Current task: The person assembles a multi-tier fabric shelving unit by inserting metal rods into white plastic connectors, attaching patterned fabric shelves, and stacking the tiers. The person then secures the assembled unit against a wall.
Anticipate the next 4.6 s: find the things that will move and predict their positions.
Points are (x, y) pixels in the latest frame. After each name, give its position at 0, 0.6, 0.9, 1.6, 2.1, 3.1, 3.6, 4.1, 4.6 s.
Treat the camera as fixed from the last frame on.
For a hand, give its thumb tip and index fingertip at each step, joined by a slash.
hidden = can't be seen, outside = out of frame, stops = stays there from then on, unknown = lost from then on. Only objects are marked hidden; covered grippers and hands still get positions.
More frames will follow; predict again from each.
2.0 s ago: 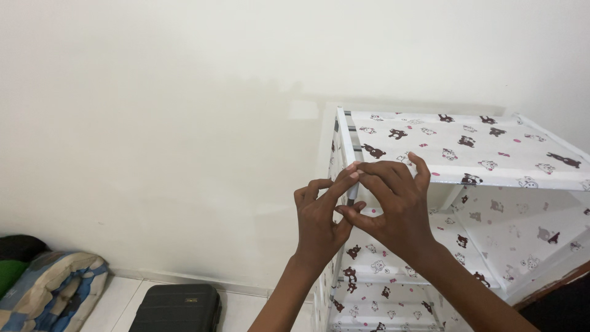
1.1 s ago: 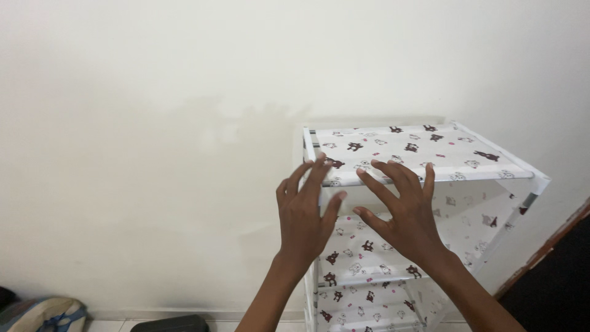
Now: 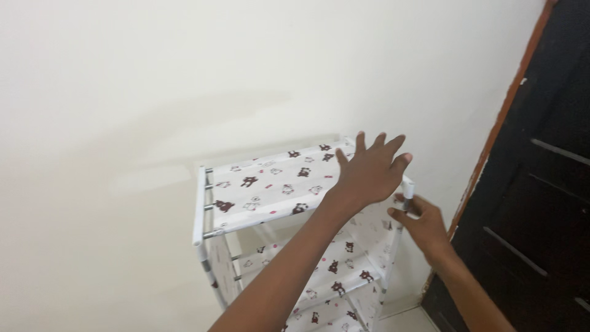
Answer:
left hand: (409, 156)/(401, 135) (419, 189)/(405, 173) (352, 138)/(331, 128) (318, 149)/(312, 149) (300, 145)/(295, 127) (199, 168)/(186, 166) (199, 198)/(190, 182) (277, 322)/(277, 319) (234, 319)/(189, 315)
right hand: (388, 209)/(395, 194) (367, 228)/(364, 224) (355, 232)/(354, 219) (317, 163)/(313, 163) (313, 134)/(308, 136) (313, 149)/(322, 138) (355, 173)/(362, 167) (364, 277)/(367, 256) (339, 303)/(336, 283)

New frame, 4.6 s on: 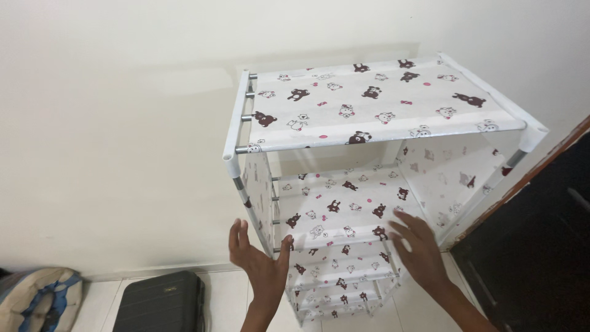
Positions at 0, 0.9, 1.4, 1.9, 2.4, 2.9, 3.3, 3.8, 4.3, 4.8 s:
white bear-patterned fabric shelving unit: (341, 207) (348, 214) (350, 211) (345, 209) (349, 217) stops
left hand: (284, 235)/(243, 225) (270, 255)/(262, 238) (220, 206)/(235, 186) (248, 217)/(235, 207) (319, 212)/(307, 190) (327, 210)/(312, 193) (329, 203)/(306, 185) (330, 239)/(323, 218) (303, 307)/(294, 288) (300, 291)/(293, 291)
right hand: (389, 238)/(389, 219) (439, 233)/(453, 244) (479, 207)/(462, 205) (436, 218)/(438, 222) (359, 211)/(364, 185) (351, 210)/(355, 184) (361, 196)/(371, 173) (375, 242)/(390, 212) (386, 293)/(388, 261) (330, 301)/(325, 280)

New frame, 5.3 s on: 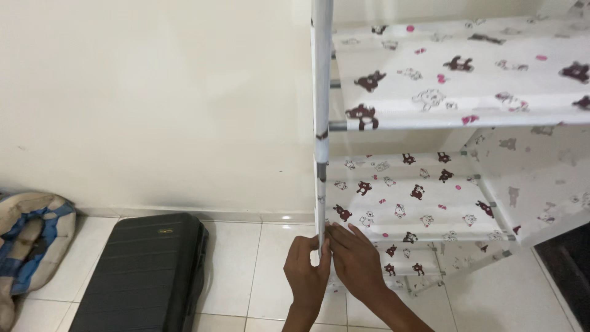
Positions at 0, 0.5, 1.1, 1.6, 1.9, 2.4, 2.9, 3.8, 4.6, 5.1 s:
left hand: (326, 241)/(319, 244) (328, 205)/(321, 203) (319, 183)/(313, 182) (346, 199)/(325, 187) (511, 187)/(502, 165) (539, 176)/(516, 178) (530, 180)/(510, 182) (501, 81)/(504, 63) (470, 163)/(458, 132) (397, 235)/(400, 211)
right hand: (336, 246)/(326, 233) (342, 215)/(330, 203) (332, 195)/(320, 185) (443, 187)/(467, 166) (490, 184)/(521, 171) (489, 189)/(503, 179) (494, 182)/(512, 164) (490, 177)/(492, 171) (490, 166)/(498, 156) (448, 218)/(457, 213)

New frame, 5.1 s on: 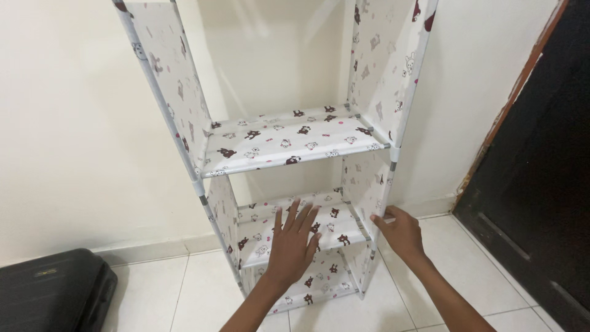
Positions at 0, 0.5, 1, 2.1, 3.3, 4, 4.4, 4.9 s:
white bear-patterned fabric shelving unit: (290, 124) (290, 124) (291, 145) (295, 143) (306, 147) (307, 140) (304, 138) (306, 124)
left hand: (320, 231)/(317, 204) (234, 264)/(225, 268) (240, 266)/(233, 270) (245, 264)/(238, 269) (255, 304)/(250, 309) (261, 270)/(236, 258) (241, 252)/(241, 248) (224, 208)/(174, 196)
right hand: (371, 213)/(380, 209) (376, 234)/(384, 236) (380, 237)/(386, 237) (384, 235)/(389, 230) (385, 271)/(392, 271) (375, 252)/(387, 242) (392, 223)/(396, 235) (395, 188)/(437, 163)

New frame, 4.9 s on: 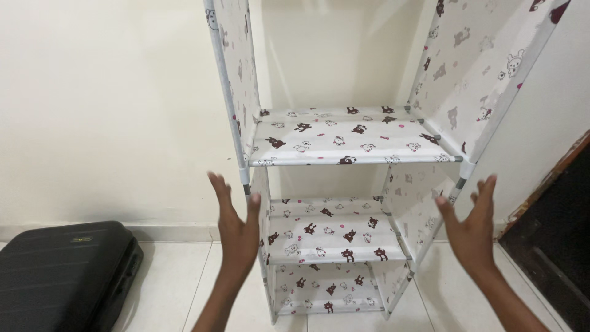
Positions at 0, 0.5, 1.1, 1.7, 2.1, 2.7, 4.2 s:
left hand: (256, 194)/(209, 174) (241, 116)/(229, 82) outside outside outside outside unknown
right hand: (440, 201)/(494, 180) (495, 117)/(508, 104) (545, 36)/outside (546, 30)/(572, 22) outside outside unknown

